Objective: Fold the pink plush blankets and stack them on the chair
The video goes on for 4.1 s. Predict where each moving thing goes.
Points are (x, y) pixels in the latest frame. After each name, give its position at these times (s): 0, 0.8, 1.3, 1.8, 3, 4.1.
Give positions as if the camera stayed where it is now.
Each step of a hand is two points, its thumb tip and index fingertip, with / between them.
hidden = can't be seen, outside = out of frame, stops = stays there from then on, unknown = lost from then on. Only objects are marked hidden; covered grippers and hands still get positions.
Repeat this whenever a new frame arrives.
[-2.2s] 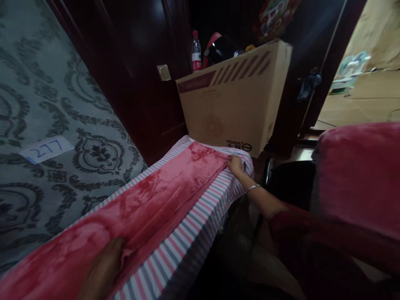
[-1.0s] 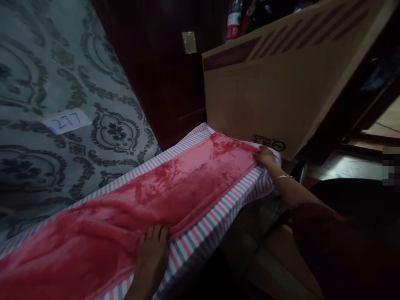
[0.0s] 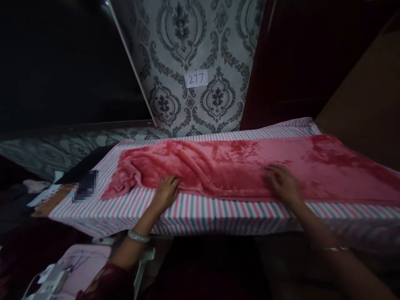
pink plush blanket: (231, 169) (215, 169) (209, 166) (212, 167) (207, 167) (209, 171)
left hand: (177, 187)/(182, 181) (169, 187)/(176, 180) (166, 153)/(173, 149) (168, 179)/(173, 178) (163, 185)/(169, 182) (180, 142)/(182, 143)
right hand: (269, 174)/(264, 168) (229, 197)/(227, 185) (242, 173)/(236, 169) (243, 186)/(235, 180) (243, 196)/(240, 196) (253, 145)/(249, 141)

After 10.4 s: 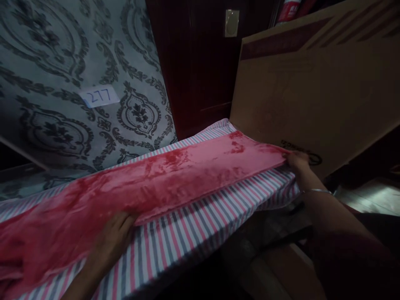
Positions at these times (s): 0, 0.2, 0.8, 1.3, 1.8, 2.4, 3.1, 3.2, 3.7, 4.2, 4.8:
pink plush blanket: (128, 193) (129, 196) (134, 191) (171, 188) (184, 178) (193, 177) (209, 171) (209, 170) (220, 171) (215, 168) (192, 177)
left hand: (131, 224)/(139, 218) (135, 230)/(144, 223) (149, 217)/(154, 207) (188, 150)/(187, 150) (189, 143)/(187, 145) (201, 140)/(198, 141) (222, 134)/(219, 135) (223, 133)/(220, 135) (234, 127)/(232, 128) (237, 131)/(234, 127) (220, 144)/(218, 138)

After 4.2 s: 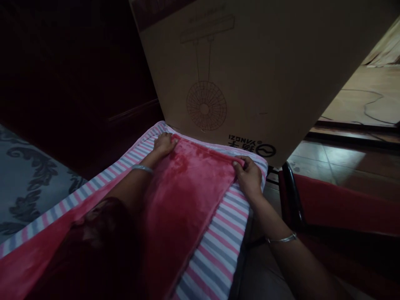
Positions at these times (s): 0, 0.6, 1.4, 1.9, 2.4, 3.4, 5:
pink plush blanket: (162, 212) (120, 262) outside outside outside hidden hidden
left hand: (177, 142)/(173, 136) (157, 171)/(154, 160) outside/(117, 256) outside outside outside unknown

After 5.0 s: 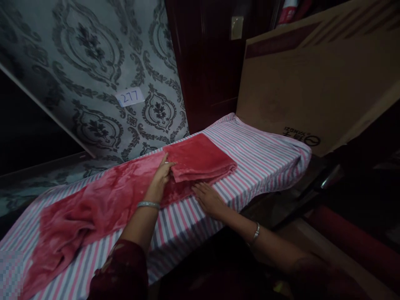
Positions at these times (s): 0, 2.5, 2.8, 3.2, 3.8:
pink plush blanket: (141, 185) (181, 173) (186, 171) (187, 173) (151, 181)
right hand: (196, 197)/(190, 189) (218, 176)/(211, 169) (222, 179)/(215, 169) (223, 175)/(218, 171) (228, 163)/(228, 156)

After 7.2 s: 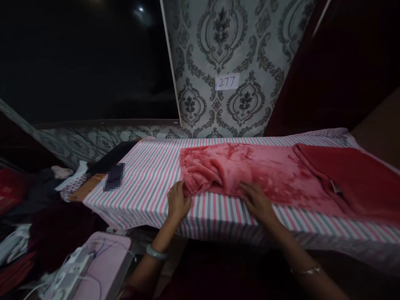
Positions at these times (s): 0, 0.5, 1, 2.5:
pink plush blanket: (281, 175) (283, 176) (280, 176) (255, 163)
left hand: (188, 195)/(185, 181) (185, 182)/(188, 184) (192, 180)/(188, 171) unknown
right hand: (242, 194)/(237, 185) (241, 191)/(235, 186) (222, 191)/(217, 179) (189, 142)/(190, 145)

